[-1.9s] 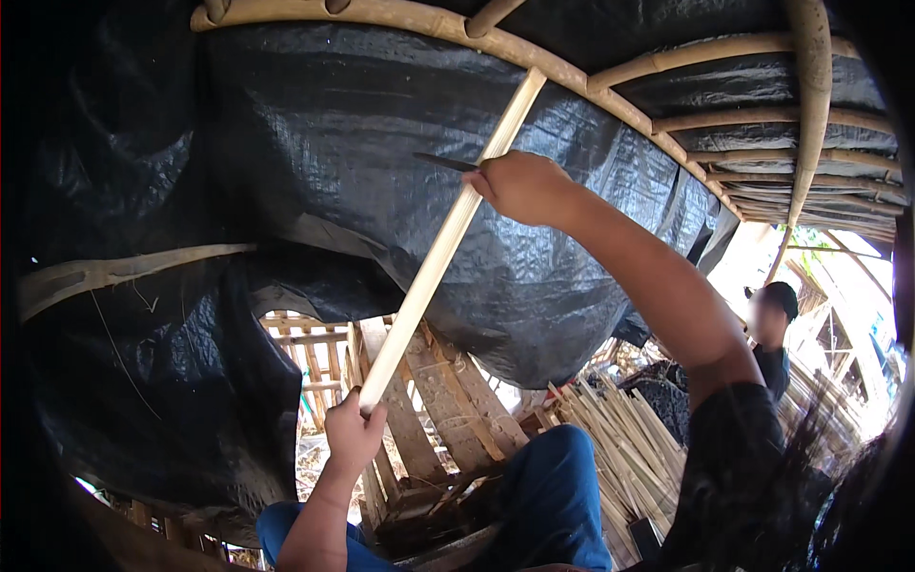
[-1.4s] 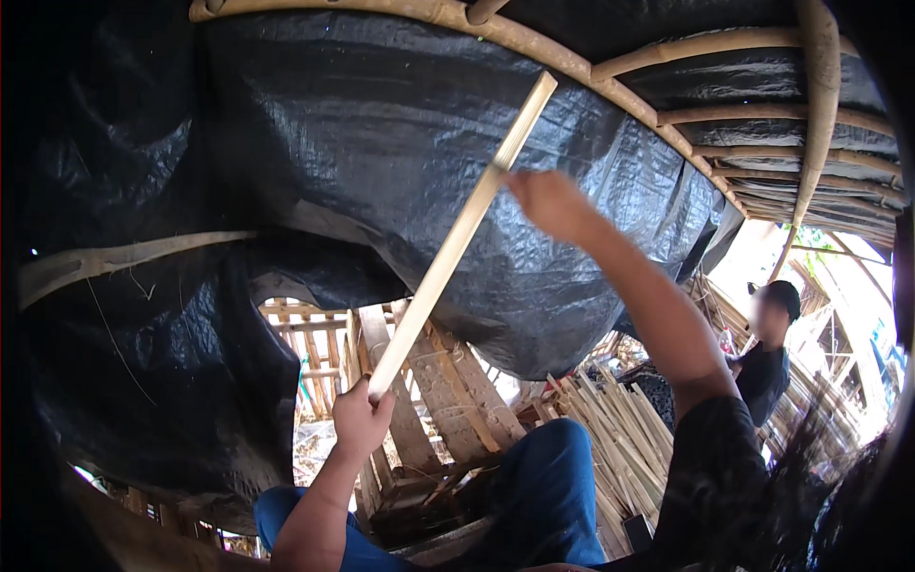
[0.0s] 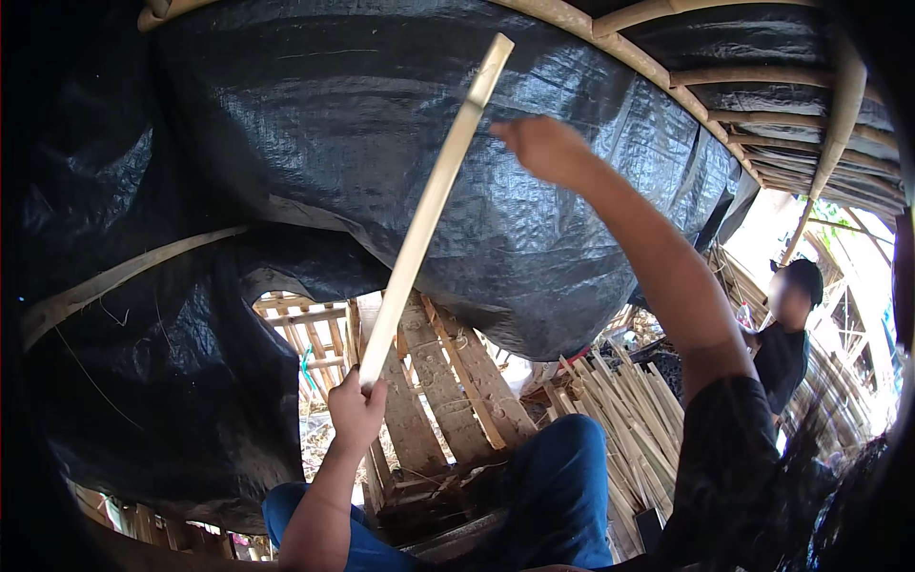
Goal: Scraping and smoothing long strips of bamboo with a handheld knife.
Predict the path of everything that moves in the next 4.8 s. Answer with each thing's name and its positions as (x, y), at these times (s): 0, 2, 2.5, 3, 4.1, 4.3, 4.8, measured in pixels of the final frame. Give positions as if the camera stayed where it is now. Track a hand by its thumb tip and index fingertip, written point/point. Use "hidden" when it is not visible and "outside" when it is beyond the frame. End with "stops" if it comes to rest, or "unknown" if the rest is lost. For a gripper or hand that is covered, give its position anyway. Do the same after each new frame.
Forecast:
long pale bamboo strip: (422, 235) (398, 233) (452, 245) (442, 240) (510, 241) (616, 292) (594, 378)
knife with pink handle: (489, 122) (382, 305) (472, 113) (484, 123) (628, 322) (696, 335) (637, 430)
left hand: (384, 378)/(374, 382) (386, 351)/(376, 360) (412, 365)/(401, 371) (409, 369)/(394, 375) (530, 309)/(501, 331) (645, 307)/(619, 321) (639, 289)/(630, 307)
right hand: (506, 121)/(530, 146) (392, 301)/(423, 281) (459, 129)/(489, 146) (483, 141)/(510, 146) (637, 344)/(639, 359) (683, 349)/(676, 364) (625, 450)/(595, 455)

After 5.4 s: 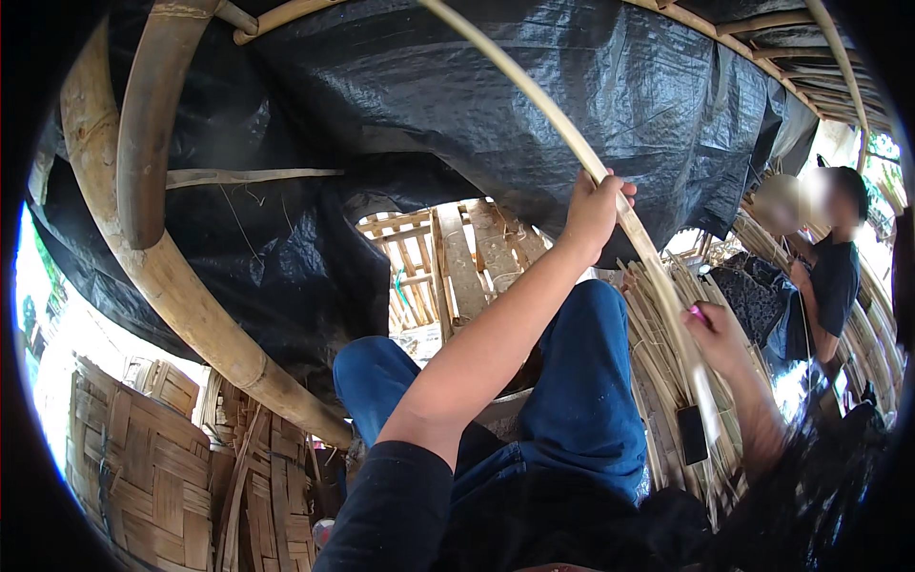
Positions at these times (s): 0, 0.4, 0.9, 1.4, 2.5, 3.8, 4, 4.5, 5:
long pale bamboo strip: (626, 214) (554, 217) (533, 187) (463, 188) (462, 198) (456, 186) stops
knife with pink handle: (693, 309) (679, 241) (560, 127) (463, 210) (457, 219) stops
left hand: (616, 174)/(612, 175) (509, 212)/(496, 204) (473, 251)/(474, 231) (453, 243)/(453, 235) (450, 218)/(462, 238) (448, 220)/(453, 236) (449, 217)/(454, 235) (447, 212)/(456, 233) (456, 221)/(456, 235)
right hand: (684, 315)/(695, 333) (679, 252)/(696, 253) (572, 143)/(582, 123) (472, 222)/(484, 215) (466, 230)/(483, 226) (462, 229)/(481, 223) (462, 229)/(483, 223) (460, 223)/(482, 219) (466, 223)/(485, 221)

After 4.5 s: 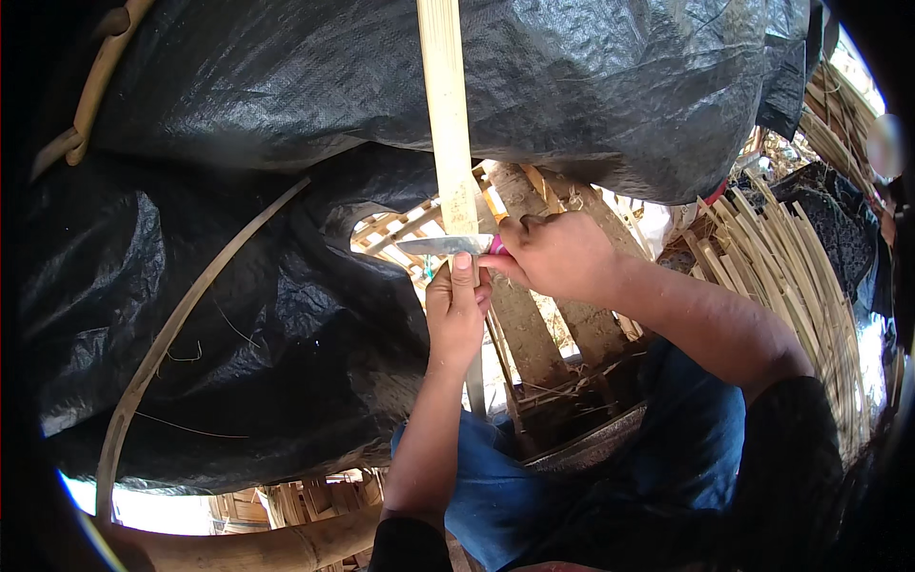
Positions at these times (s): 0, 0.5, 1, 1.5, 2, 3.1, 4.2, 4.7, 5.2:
long pale bamboo strip: (455, 186) (461, 182) (452, 164) (425, 160) (445, 174) (463, 175) (451, 169) (456, 146) (450, 142)
knife with pink handle: (466, 245) (477, 242) (473, 224) (444, 211) outside (492, 246) (497, 162) (483, 151) (477, 109)
left hand: (459, 252)/(485, 277) (480, 260)/(486, 272) (471, 247)/(471, 251) (445, 244)/(450, 248) (459, 270)/(462, 275) (463, 259)/(483, 286) (453, 257)/(473, 283) stops
right hand: (487, 266)/(522, 239) (499, 259)/(527, 235) (491, 243)/(523, 221) (465, 228)/(493, 201) outside/(622, 3) (521, 254)/(530, 230) (520, 198)/(538, 187) (511, 180)/(529, 165) (502, 144)/(526, 130)

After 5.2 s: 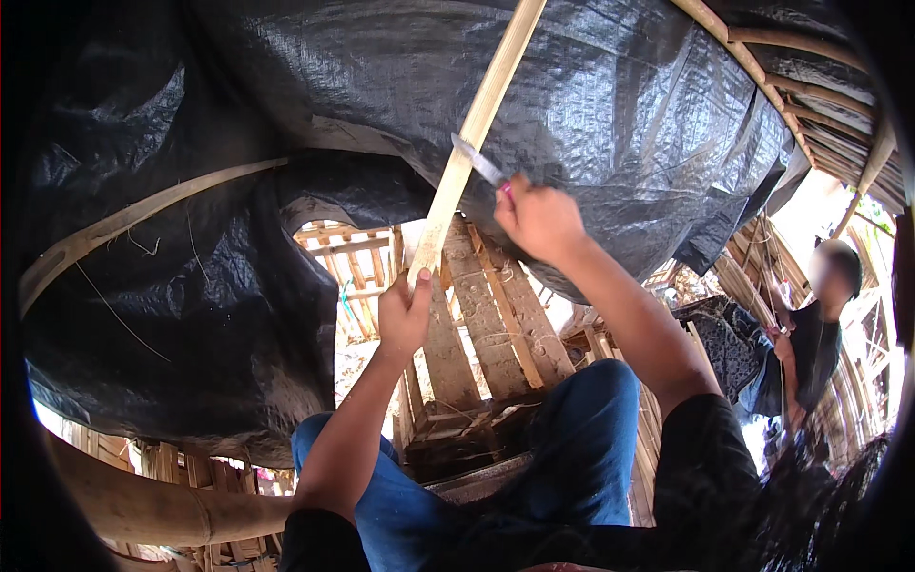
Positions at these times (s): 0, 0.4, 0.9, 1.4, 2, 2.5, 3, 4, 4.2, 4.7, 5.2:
long pale bamboo strip: (452, 186) (460, 184) (456, 180) (461, 171) (429, 193) (443, 205) (437, 215) (425, 195) (425, 173) (420, 169) (395, 158)
knife with pink handle: (490, 172) (464, 230) (525, 102) (588, 43) (560, 189) (454, 255) (444, 277) (452, 229) (458, 202) (456, 189) (429, 230)
left hand: (424, 273)/(421, 298) (426, 279)/(426, 297) (422, 279)/(422, 301) (421, 293)/(421, 315) (407, 288)/(410, 291) (429, 281)/(434, 287) (428, 277)/(433, 290) (423, 287)/(427, 303) (426, 292)/(425, 293) (419, 286)/(417, 301) (400, 283)/(402, 287)
right hand: (498, 202)/(515, 200) (493, 223)/(512, 219) (525, 148)/(542, 147) (595, 65)/(604, 81) (560, 182)/(547, 194) (475, 278)/(477, 260) (470, 296)/(473, 280) (467, 254)/(483, 250) (465, 240)/(483, 239) (465, 230)/(484, 239) (441, 246)/(463, 252)

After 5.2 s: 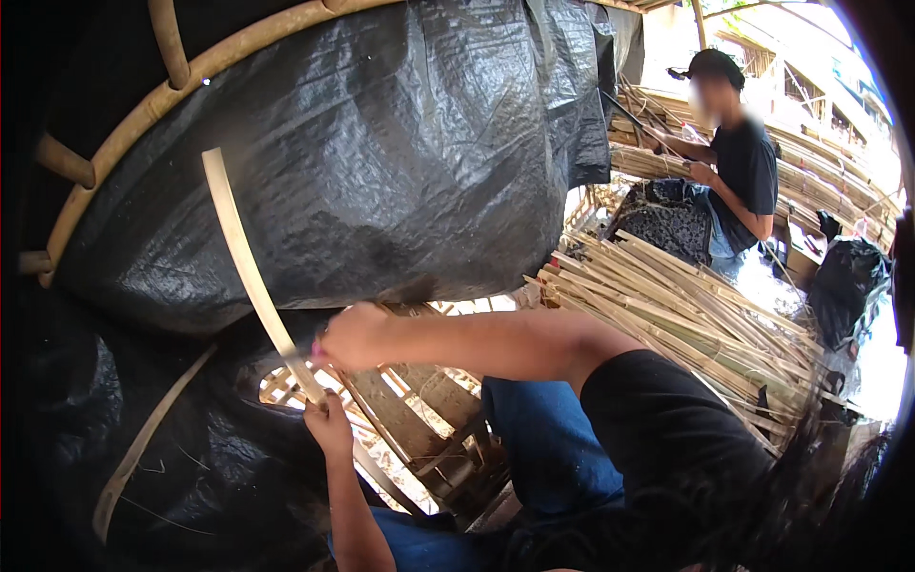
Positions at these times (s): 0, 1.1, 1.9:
long pale bamboo strip: (266, 307) (321, 315) (316, 293)
knife with pink handle: (305, 350) (340, 296) (300, 261)
left hand: (329, 392)/(335, 393) (363, 381)/(368, 387) (361, 377)/(364, 381)
right hand: (316, 357)/(342, 346) (358, 306)/(356, 289) (306, 249)/(322, 243)

